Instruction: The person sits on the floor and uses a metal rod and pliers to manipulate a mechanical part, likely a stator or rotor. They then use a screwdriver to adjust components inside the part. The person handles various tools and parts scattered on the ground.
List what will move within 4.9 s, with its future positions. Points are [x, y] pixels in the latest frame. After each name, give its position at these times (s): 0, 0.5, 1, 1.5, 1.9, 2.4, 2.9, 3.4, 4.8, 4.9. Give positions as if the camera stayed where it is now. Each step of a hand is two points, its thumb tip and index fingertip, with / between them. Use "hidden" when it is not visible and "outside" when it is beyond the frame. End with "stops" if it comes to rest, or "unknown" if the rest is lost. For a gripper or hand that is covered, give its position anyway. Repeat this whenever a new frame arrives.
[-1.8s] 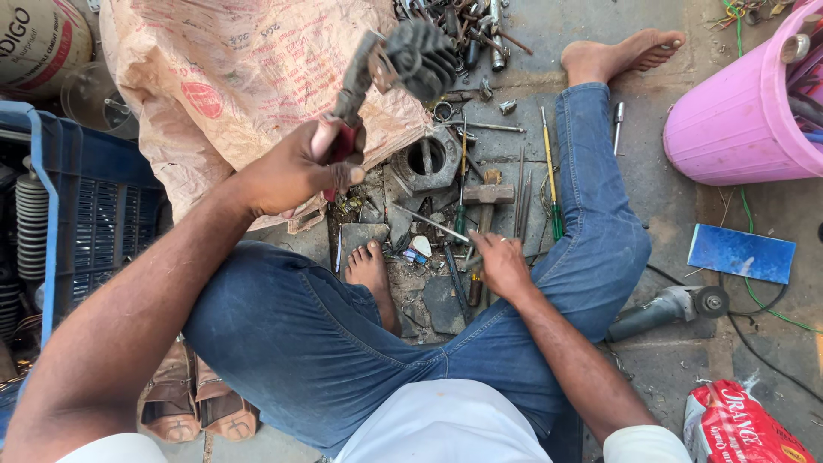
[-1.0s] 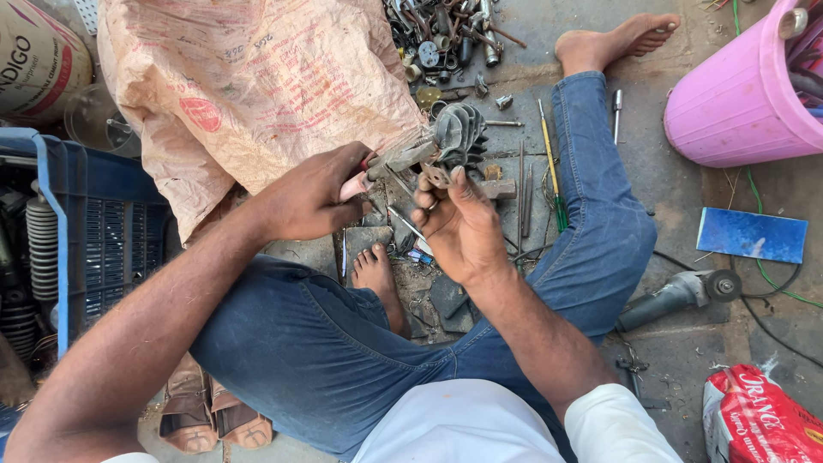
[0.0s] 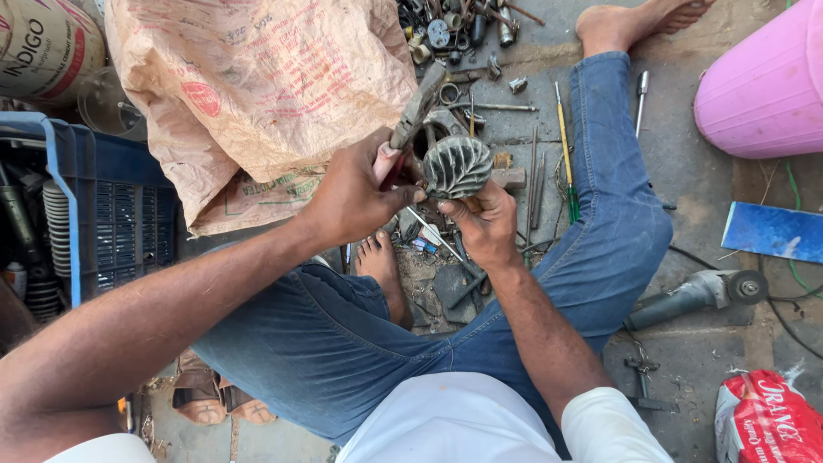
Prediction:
red-handled pliers: [403, 134] [417, 141] [401, 130] [424, 148] [406, 128] [400, 124] stops
round finned metal housing: [457, 167] [470, 167] [449, 175] [422, 222] [430, 201] [427, 197] [426, 198] [426, 196] [419, 199] [420, 199]
small rusty metal bracket: hidden hidden hidden [435, 189] [446, 170] [442, 167] [441, 167] [441, 165] [433, 163] [433, 163]
left hand: [419, 194]/[409, 162] [439, 216]/[419, 163] [435, 190]/[419, 154] [441, 207]/[428, 177] [430, 189]/[422, 163] [426, 183]/[420, 161] [424, 180]/[419, 159] [425, 179]/[417, 161] [420, 178]/[407, 171] [419, 178]/[406, 171]
right hand: [442, 202]/[444, 183] [452, 203]/[450, 186] [427, 211]/[433, 204] [451, 187]/[447, 178] [471, 178]/[462, 168] [464, 181]/[461, 167] [462, 183]/[460, 165] [466, 179]/[460, 163] [452, 177]/[446, 169] [451, 178]/[445, 169]

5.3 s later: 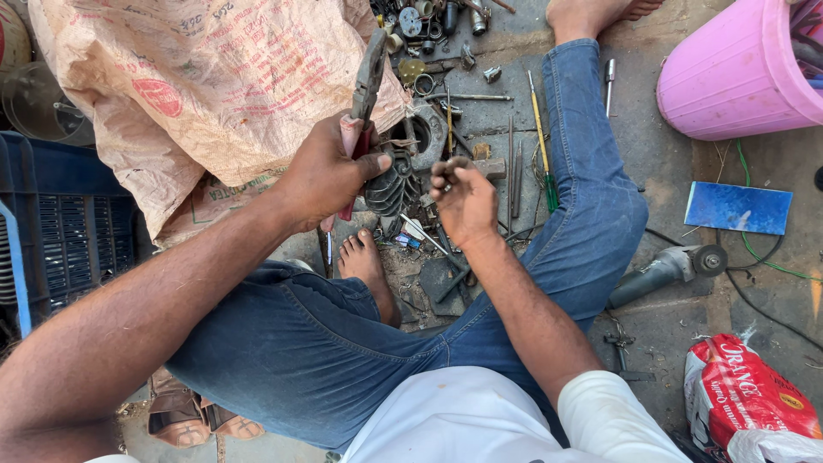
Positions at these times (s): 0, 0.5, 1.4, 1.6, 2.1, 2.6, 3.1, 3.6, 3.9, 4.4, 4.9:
red-handled pliers: [361, 109] [354, 102] [375, 113] [377, 117] [377, 124] [377, 127] [373, 124] [361, 113] [370, 120] [379, 131] [361, 109]
round finned metal housing: [388, 186] [384, 175] [388, 176] [389, 177] [388, 185] [386, 195] [386, 192] [390, 192] [385, 200] [377, 193] [370, 184]
small rusty metal bracket: [399, 144] [395, 135] [400, 141] [402, 146] [396, 153] [399, 162] [402, 155] [410, 154] [409, 172] [394, 153] hidden
left hand: [390, 160]/[374, 153] [383, 152]/[367, 154] [380, 156]/[372, 143] [382, 158]/[374, 146] [380, 163]/[375, 149] [383, 168]/[378, 157] [382, 161]/[382, 156] [378, 143]/[375, 159] [387, 151]/[386, 161] [391, 200]/[376, 160] [379, 183]/[362, 156]
right hand: [458, 168]/[455, 166] [467, 157]/[461, 159] [405, 177]/[396, 148] [419, 165]/[397, 154] [418, 169]/[403, 148] [415, 178]/[393, 148] [415, 181]/[399, 148] [426, 177]/[408, 142] [429, 188]/[396, 158] [410, 157]/[406, 155] [450, 59]/[445, 77]

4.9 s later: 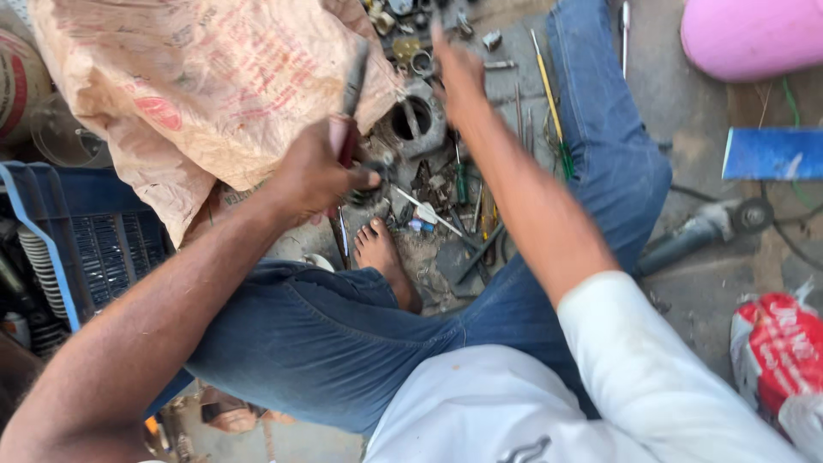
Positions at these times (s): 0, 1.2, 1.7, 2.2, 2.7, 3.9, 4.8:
red-handled pliers: [347, 109] [358, 100] [332, 114] [325, 80] [322, 91] [360, 118] [333, 107]
round finned metal housing: [365, 184] [383, 172] [357, 186] [355, 156] [357, 161] [372, 146] [407, 150]
small rusty metal bracket: hidden [409, 136] [509, 95] hidden hidden hidden hidden
left hand: [373, 182]/[354, 157] [396, 176]/[373, 140] [363, 184]/[340, 154] [365, 158]/[338, 136] [363, 160]/[336, 141] [371, 161]/[350, 119] [387, 160]/[358, 131]
right hand: [441, 44]/[439, 63] [424, 130]/[405, 138] [523, 75]/[510, 73] [469, 47]/[450, 57] [409, 136]/[393, 123] [390, 156]/[395, 161] [442, 150]/[430, 148]

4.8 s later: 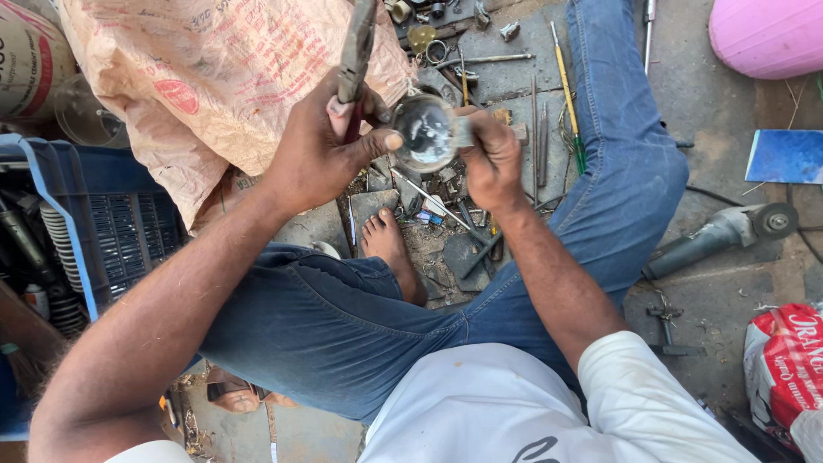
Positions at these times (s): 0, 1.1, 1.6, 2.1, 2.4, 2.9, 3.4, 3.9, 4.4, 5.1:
red-handled pliers: [350, 85] [418, 86] [454, 122] [419, 163] [417, 164] [418, 171] [412, 198] [430, 158] [407, 177] [423, 178]
round finned metal housing: [423, 132] [408, 155] [391, 139] [357, 126] [360, 130] [365, 136] [361, 132] [288, 118] [323, 122] [348, 142]
left hand: [402, 142]/[374, 111] [423, 213]/[426, 124] [410, 194]/[403, 114] [398, 181]/[374, 89] [396, 177]/[375, 86] [386, 170]/[381, 96] [405, 162]/[366, 107] [222, 98]/[290, 84] [351, 163]/[338, 96] [361, 175]/[363, 122]
right hand: [459, 134]/[446, 133] [455, 128]/[429, 115] [449, 130]/[426, 124] [420, 205]/[410, 177] [413, 205]/[419, 159] [406, 219]/[403, 194] [392, 233]/[394, 241] [414, 221]/[403, 226] [403, 227]/[401, 206] [433, 216]/[426, 188]

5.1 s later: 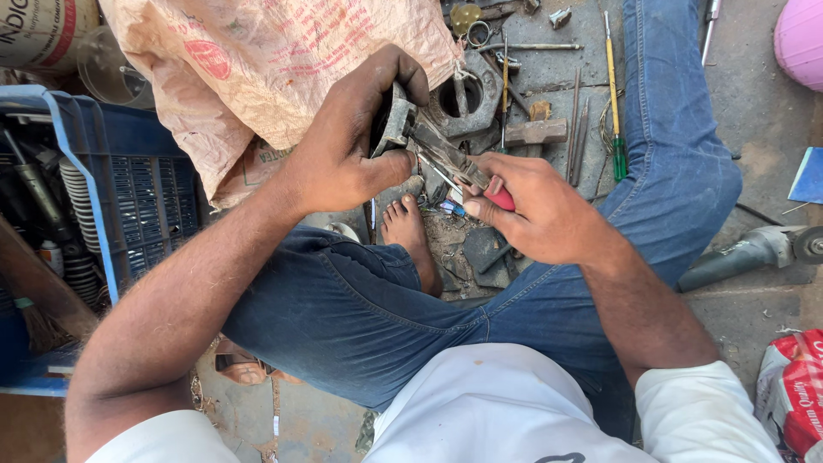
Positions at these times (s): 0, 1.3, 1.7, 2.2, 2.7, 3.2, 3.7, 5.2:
red-handled pliers: [460, 167] [500, 179] [467, 169] [468, 166] [458, 175] [452, 169] [458, 156] [440, 171]
round finned metal housing: [392, 123] [379, 80] [382, 105] [394, 92] [389, 96] [398, 73] [414, 88] [401, 115]
left hand: [401, 159]/[411, 103] [384, 143]/[393, 33] [423, 140]/[388, 50] [418, 104]/[405, 49] [412, 83]/[397, 55] [394, 82]/[394, 31] [399, 118]/[421, 58] [429, 118]/[428, 95]
right hand: [467, 208]/[462, 178] [477, 224]/[467, 213] [456, 222]/[442, 200] [455, 216]/[437, 182] [448, 229]/[430, 194] [442, 227]/[420, 201] [452, 212]/[423, 195] [432, 207]/[431, 207]

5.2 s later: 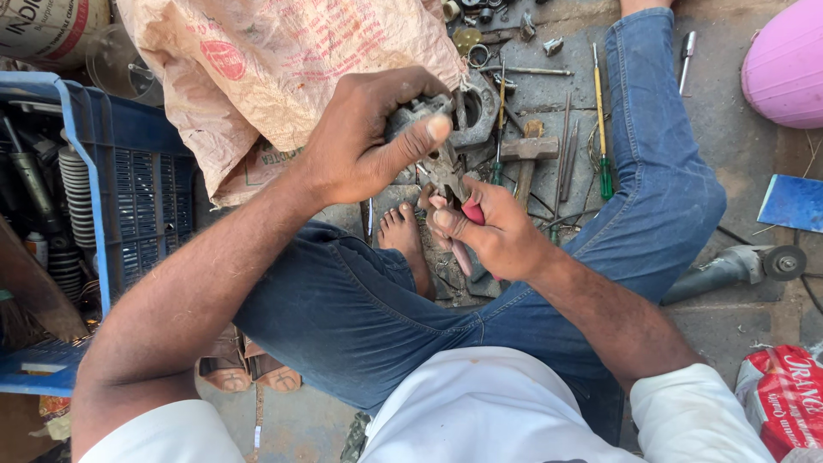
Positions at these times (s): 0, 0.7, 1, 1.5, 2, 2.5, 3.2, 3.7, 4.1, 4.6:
red-handled pliers: [446, 180] [448, 154] [445, 144] [443, 105] [436, 136] [436, 144] [436, 160] [419, 135] [439, 140] [507, 155]
round finned metal housing: [418, 122] [426, 115] [423, 106] [410, 69] [386, 91] [390, 84] [397, 93] [393, 101] [376, 110] [354, 123]
left hand: [447, 125]/[442, 106] [442, 96]/[446, 118] [441, 90]/[449, 112] [402, 74]/[437, 68] [365, 59]/[375, 84] [362, 77]/[374, 71] [421, 102]/[427, 92] [373, 61]/[397, 82] unknown
right hand: [437, 214]/[435, 215] [426, 175]/[430, 162] [427, 160]/[433, 143] [449, 106]/[449, 75] [425, 178]/[428, 161] [431, 196]/[422, 186] [428, 198]/[424, 194] [397, 152]/[403, 132] [416, 144]/[420, 137] [491, 198]/[486, 190]

